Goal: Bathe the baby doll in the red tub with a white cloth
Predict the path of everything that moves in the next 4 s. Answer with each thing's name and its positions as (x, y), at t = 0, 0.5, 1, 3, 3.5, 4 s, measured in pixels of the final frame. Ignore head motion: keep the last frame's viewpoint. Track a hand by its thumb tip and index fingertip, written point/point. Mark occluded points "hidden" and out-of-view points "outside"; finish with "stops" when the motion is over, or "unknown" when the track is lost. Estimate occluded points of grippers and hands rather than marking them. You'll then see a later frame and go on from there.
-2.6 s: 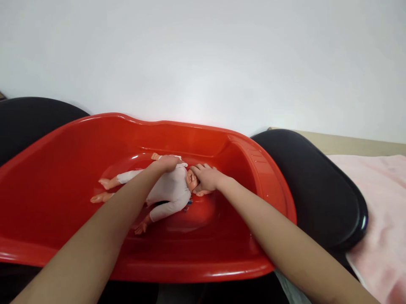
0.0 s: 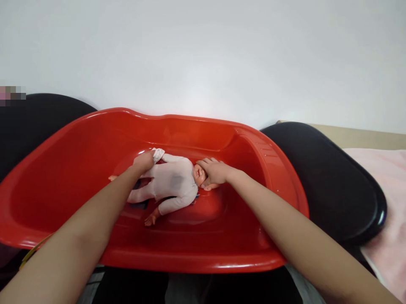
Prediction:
white cloth: hidden hidden (183, 154) hidden (197, 206) (193, 170)
baby doll in white: (173, 180) (174, 184) (175, 182) (175, 171) (176, 172) (181, 174)

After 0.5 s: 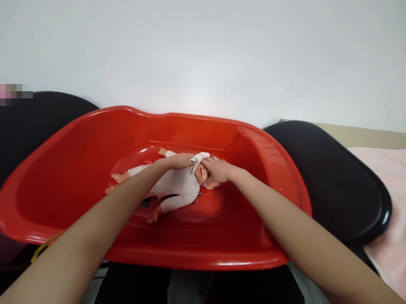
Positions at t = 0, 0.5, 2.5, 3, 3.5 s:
white cloth: hidden (185, 153) hidden (199, 204) (195, 169)
baby doll in white: (176, 182) (177, 181) (177, 169) (178, 170) (183, 173)

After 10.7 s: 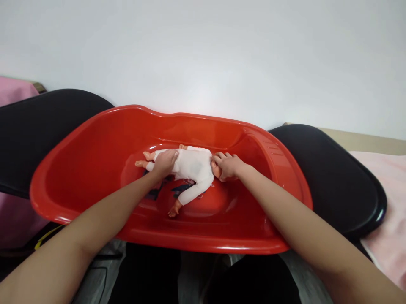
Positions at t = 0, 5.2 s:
white cloth: (176, 158) (193, 167)
left hand: (178, 154)/(179, 156) (200, 170)/(201, 174)

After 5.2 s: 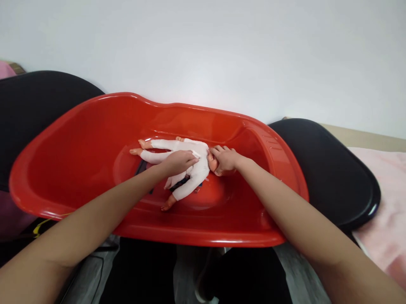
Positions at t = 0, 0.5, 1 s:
white cloth: (190, 160) (208, 179) (211, 179)
left hand: (198, 164)/(198, 167) (210, 191)/(207, 196) (204, 196)/(211, 192)

